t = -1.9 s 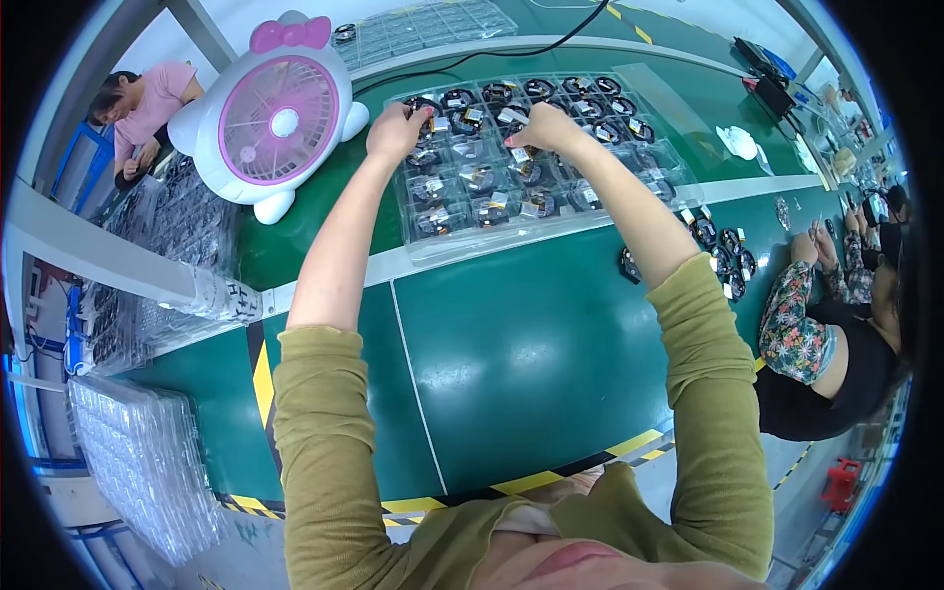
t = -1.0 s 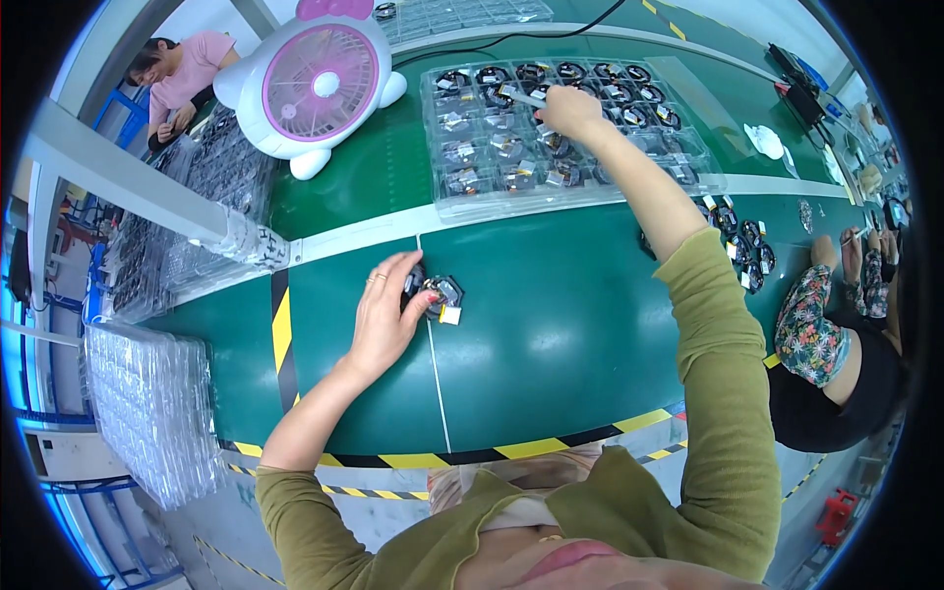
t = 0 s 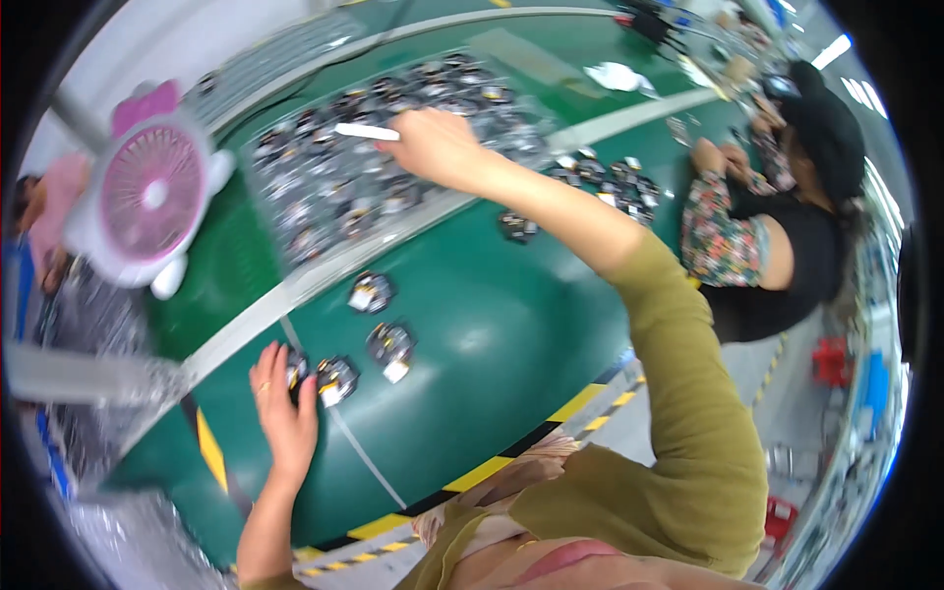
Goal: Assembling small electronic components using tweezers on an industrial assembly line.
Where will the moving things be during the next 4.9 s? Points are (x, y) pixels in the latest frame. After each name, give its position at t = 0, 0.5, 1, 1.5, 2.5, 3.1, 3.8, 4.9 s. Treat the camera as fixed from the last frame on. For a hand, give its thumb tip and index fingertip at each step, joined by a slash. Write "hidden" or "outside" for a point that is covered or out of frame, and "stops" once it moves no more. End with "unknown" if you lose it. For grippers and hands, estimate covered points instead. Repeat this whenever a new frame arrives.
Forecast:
metal tweezers: (369, 133) (408, 95) (428, 298) (367, 344) (390, 355) (391, 370) (406, 358) (400, 362)
black watch case with battery: (295, 369) (290, 376) (275, 380) (283, 391) (305, 416) stops
black watch case with battery: hidden (410, 116) (441, 327) (349, 391) (368, 390) (366, 395) (370, 394) (374, 399)
left hand: (305, 383)/(282, 354) (305, 394)/(276, 355) (301, 378)/(258, 359) (377, 402)/(322, 364) (364, 393)/(344, 377) (359, 390)/(350, 390) (365, 392)/(353, 394) (367, 397)/(347, 384)
right hand: (376, 158)/(399, 151) (408, 125)/(424, 107) (440, 320)/(440, 300) (374, 366)/(355, 338) (390, 381)/(382, 377) (390, 394)/(383, 382) stops

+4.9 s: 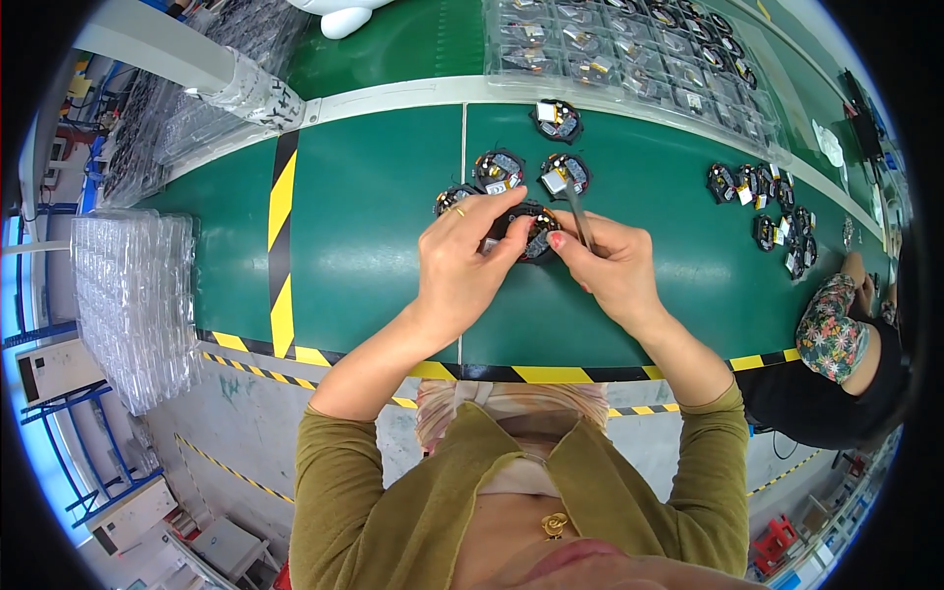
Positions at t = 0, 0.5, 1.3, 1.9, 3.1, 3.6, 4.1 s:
metal tweezers: (578, 215) (567, 212) (613, 215) (649, 219) (586, 234) (588, 227) (586, 220)
black watch case with battery: (528, 233) (524, 221) (514, 210) (505, 205) (520, 214) stops
left hand: (521, 227)/(516, 199) (511, 210)/(509, 197) (509, 212)/(516, 182) (493, 202)/(510, 179) (507, 212)/(528, 192) stops
right hand: (553, 243)/(543, 226) (554, 236)/(552, 199) (594, 195)/(588, 177) (660, 186)/(613, 191) (569, 232)/(560, 217) (573, 226)/(561, 209) (580, 218)/(567, 197)

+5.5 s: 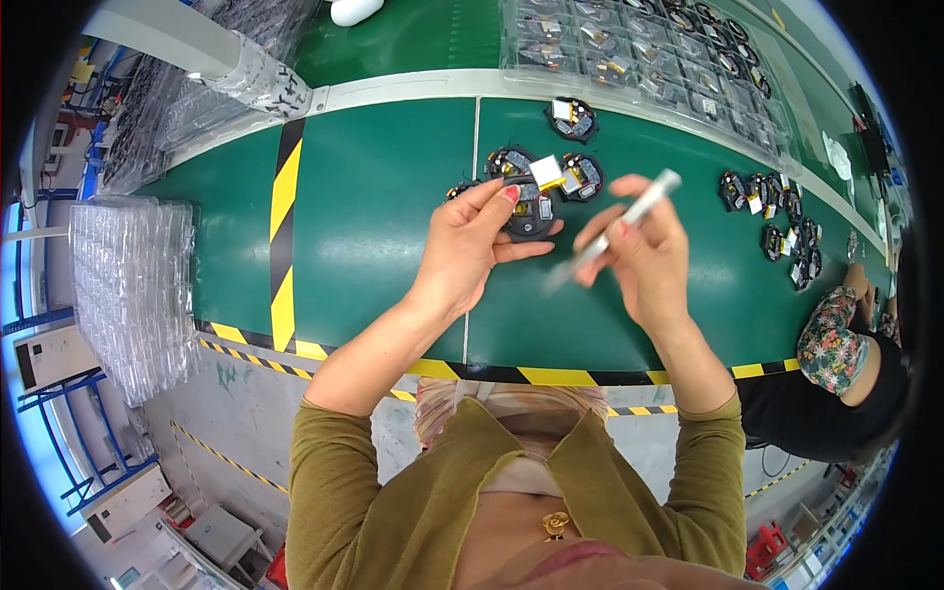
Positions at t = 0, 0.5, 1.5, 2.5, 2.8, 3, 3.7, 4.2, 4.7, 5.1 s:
metal tweezers: (614, 232) (545, 277) (594, 149) (596, 206) (581, 225) (593, 225) (599, 244) (597, 249) (596, 236) (601, 239)
black watch case with battery: (580, 177) (580, 177) (571, 186) (553, 225) (551, 231) (548, 234) (552, 244) (549, 250) stops
black watch case with battery: (527, 208) (544, 213) (717, 211) stops
left hand: (512, 192)/(537, 188) (515, 193)/(542, 199) (536, 211)/(553, 196) (541, 222)/(535, 199) (538, 220)/(531, 212) (544, 229)/(540, 220) (542, 241)/(538, 236) (553, 240)/(543, 211) (553, 253)/(544, 225) (542, 243)/(543, 237)
right hand: (607, 223)/(602, 194) (535, 276)/(526, 278) (585, 184)/(605, 171) (571, 230)/(564, 202) (565, 244)/(559, 206) (565, 251)/(562, 212) (574, 259)/(563, 221) (578, 265)/(569, 229) stops

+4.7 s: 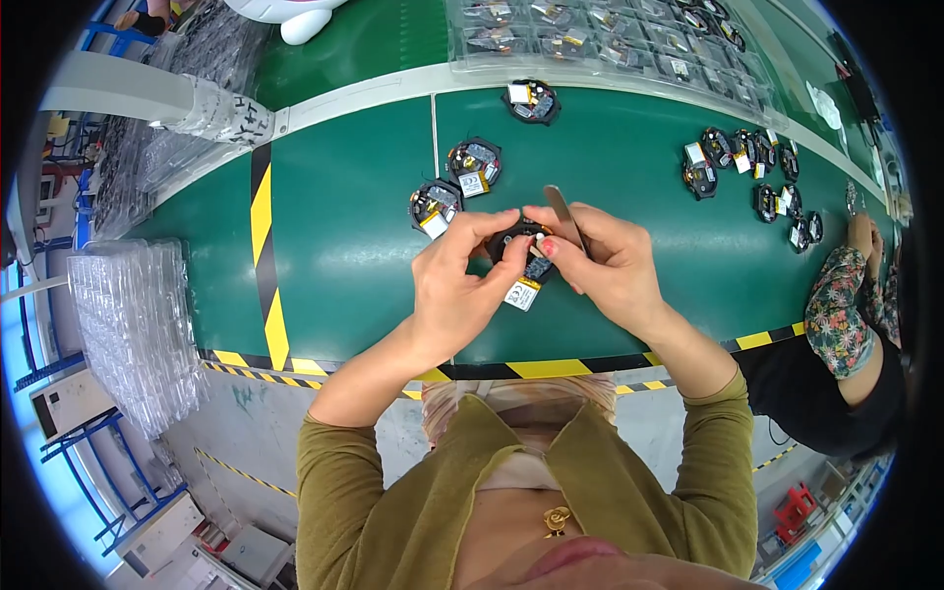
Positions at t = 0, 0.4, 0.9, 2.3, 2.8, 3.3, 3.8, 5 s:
metal tweezers: (565, 221) (571, 224) (571, 223) (534, 284) (670, 209) (567, 218) (570, 231) (579, 217)
black watch case with battery: (522, 252) (520, 247) (520, 245) (510, 219) (500, 215) (495, 213) (495, 213) (508, 217)
left hand: (523, 245)/(508, 218) (510, 236)/(506, 231) (506, 236)/(505, 235) (500, 225)/(501, 171) (486, 208)/(503, 181) (485, 211)/(492, 180) (486, 212)/(491, 181) (496, 223)/(496, 179)
right hand: (547, 248)/(530, 217) (546, 248)/(534, 216) (545, 246)/(536, 215) (536, 264)/(526, 239) (619, 177)/(590, 176) (561, 212)/(543, 196) (552, 231)/(543, 211) (575, 208)/(558, 196)

